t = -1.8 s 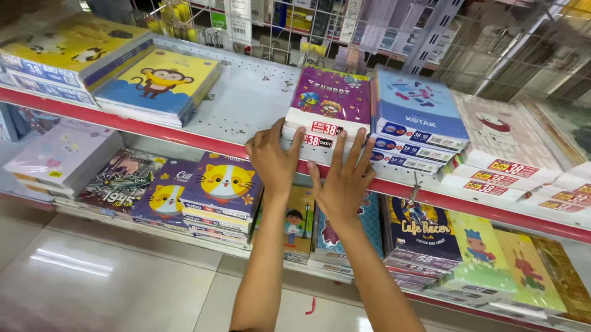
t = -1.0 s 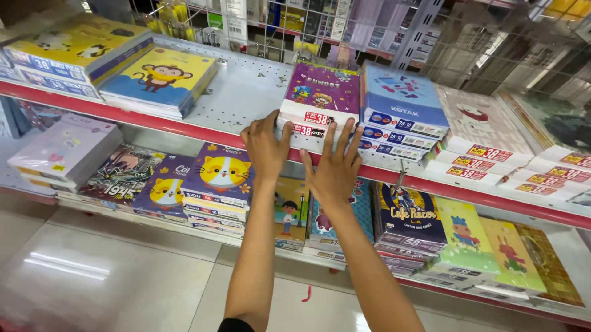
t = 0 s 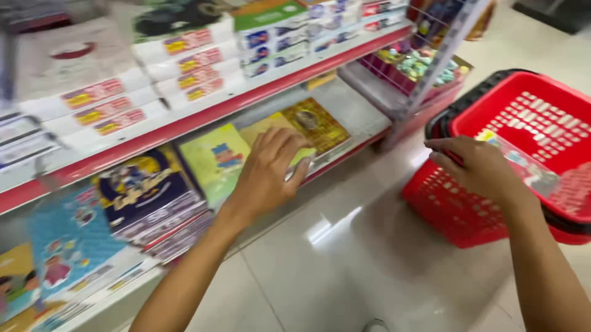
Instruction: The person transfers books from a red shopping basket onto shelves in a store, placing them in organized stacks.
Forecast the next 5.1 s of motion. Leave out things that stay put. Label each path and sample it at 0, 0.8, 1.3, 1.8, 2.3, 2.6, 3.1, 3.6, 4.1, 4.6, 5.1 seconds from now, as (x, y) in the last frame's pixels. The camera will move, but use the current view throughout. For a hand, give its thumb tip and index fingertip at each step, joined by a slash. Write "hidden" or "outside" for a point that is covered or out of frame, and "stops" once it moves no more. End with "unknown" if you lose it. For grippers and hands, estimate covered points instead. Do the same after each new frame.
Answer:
red Funbot notebook pack: (519, 162) (510, 162) (532, 152) (568, 118) (513, 112) (343, 132) hidden outside outside outside outside
left hand: (310, 158)/(310, 148) (505, 168)/(478, 146) (508, 167)/(483, 133) (530, 177)/(547, 125) (430, 130)/(470, 111) (270, 155)/(293, 131) outside outside outside outside outside
right hand: (433, 158)/(427, 144) (512, 159)/(530, 170) (570, 146)/(566, 131) outside (561, 138)/(547, 115) (365, 174)/(392, 112) outside outside outside outside outside

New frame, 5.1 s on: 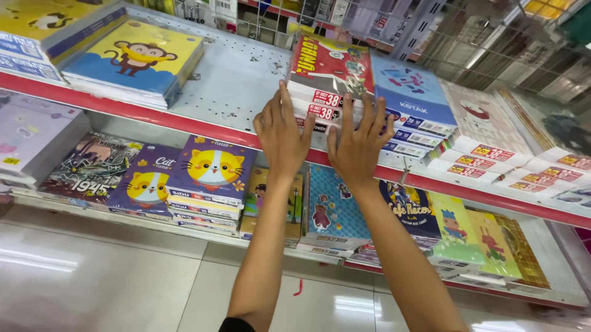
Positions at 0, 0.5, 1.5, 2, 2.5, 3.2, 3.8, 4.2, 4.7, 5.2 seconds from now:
red Funbot notebook pack: (331, 70) (331, 102) stops
light blue notebook pack: hidden hidden outside outside outside outside outside (566, 195) (335, 78) (326, 66)
left hand: (311, 116)/(283, 83) (466, 180)/(474, 174) outside outside outside outside outside (465, 198)/(556, 215) (316, 126)/(285, 59) (315, 93)/(288, 52)
right hand: (334, 125)/(346, 94) (471, 297)/(466, 285) outside outside outside outside outside outside/(550, 188) (377, 77)/(373, 78) (356, 108)/(358, 85)

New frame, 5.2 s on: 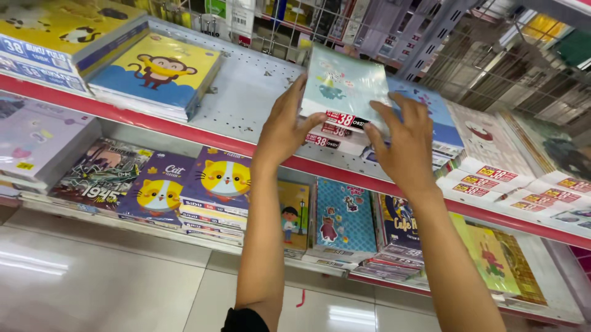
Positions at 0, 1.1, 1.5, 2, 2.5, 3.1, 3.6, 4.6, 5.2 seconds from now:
light blue notebook pack: (345, 89) (352, 68) stops
left hand: (331, 111)/(306, 71) (323, 91)/(305, 77) (479, 154)/(473, 144) outside outside outside outside outside outside
right hand: (368, 126)/(371, 104) (371, 104)/(390, 86) (457, 233)/(457, 220) outside outside outside outside outside outside

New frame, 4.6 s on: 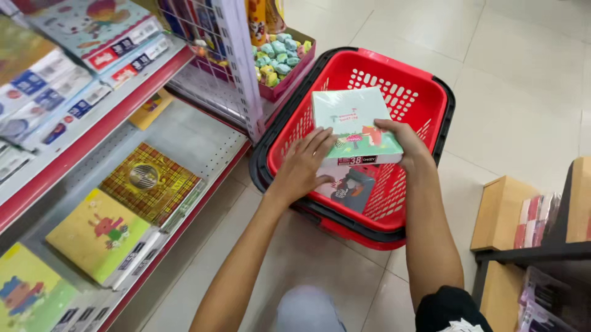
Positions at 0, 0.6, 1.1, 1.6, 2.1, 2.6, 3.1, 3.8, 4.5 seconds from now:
green squirrel notebook pack: (356, 125) outside hidden hidden hidden hidden hidden hidden hidden
left hand: (333, 183)/(338, 137) outside unknown
right hand: (372, 118)/(372, 129) (41, 289)/(38, 286) unknown

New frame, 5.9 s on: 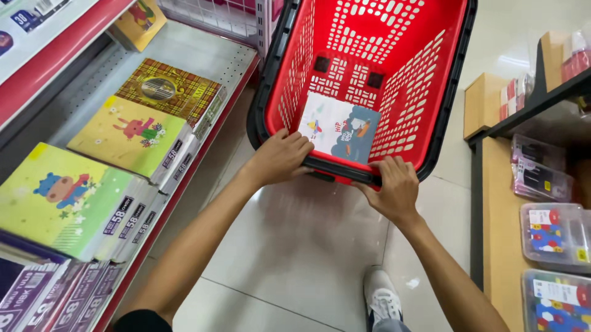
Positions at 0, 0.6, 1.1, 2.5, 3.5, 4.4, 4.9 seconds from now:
white and teal Hip notebook pack: (339, 129) (339, 129) (339, 129) (339, 129) (255, 313) outside outside
red shopping basket with black handles: (362, 78) (299, 176) (266, 310) outside outside stops
left hand: (307, 174)/(308, 148) (266, 262)/(268, 225) outside outside outside outside outside
right hand: (353, 183)/(370, 168) (327, 279)/(346, 258) outside outside outside outside outside

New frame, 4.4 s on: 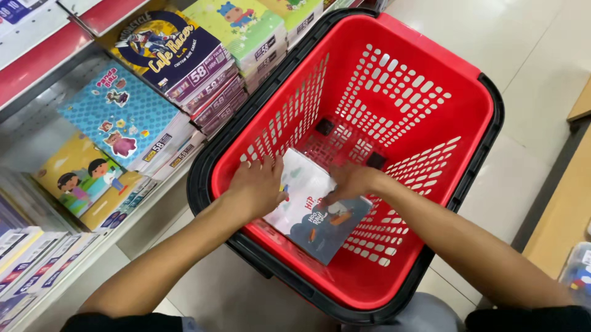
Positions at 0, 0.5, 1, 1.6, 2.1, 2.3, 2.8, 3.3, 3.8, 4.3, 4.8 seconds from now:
white and teal Hip notebook pack: (314, 205) (321, 198) (349, 133) (140, 74) outside outside outside outside outside outside outside
left hand: (284, 195)/(277, 160) (296, 184)/(280, 149) (309, 239)/(331, 154) outside unknown
right hand: (317, 210)/(334, 182) (312, 189)/(323, 186) (370, 114)/(368, 121) (112, 151)/(115, 74) outside outside outside outside outside outside (307, 171)/(313, 162)

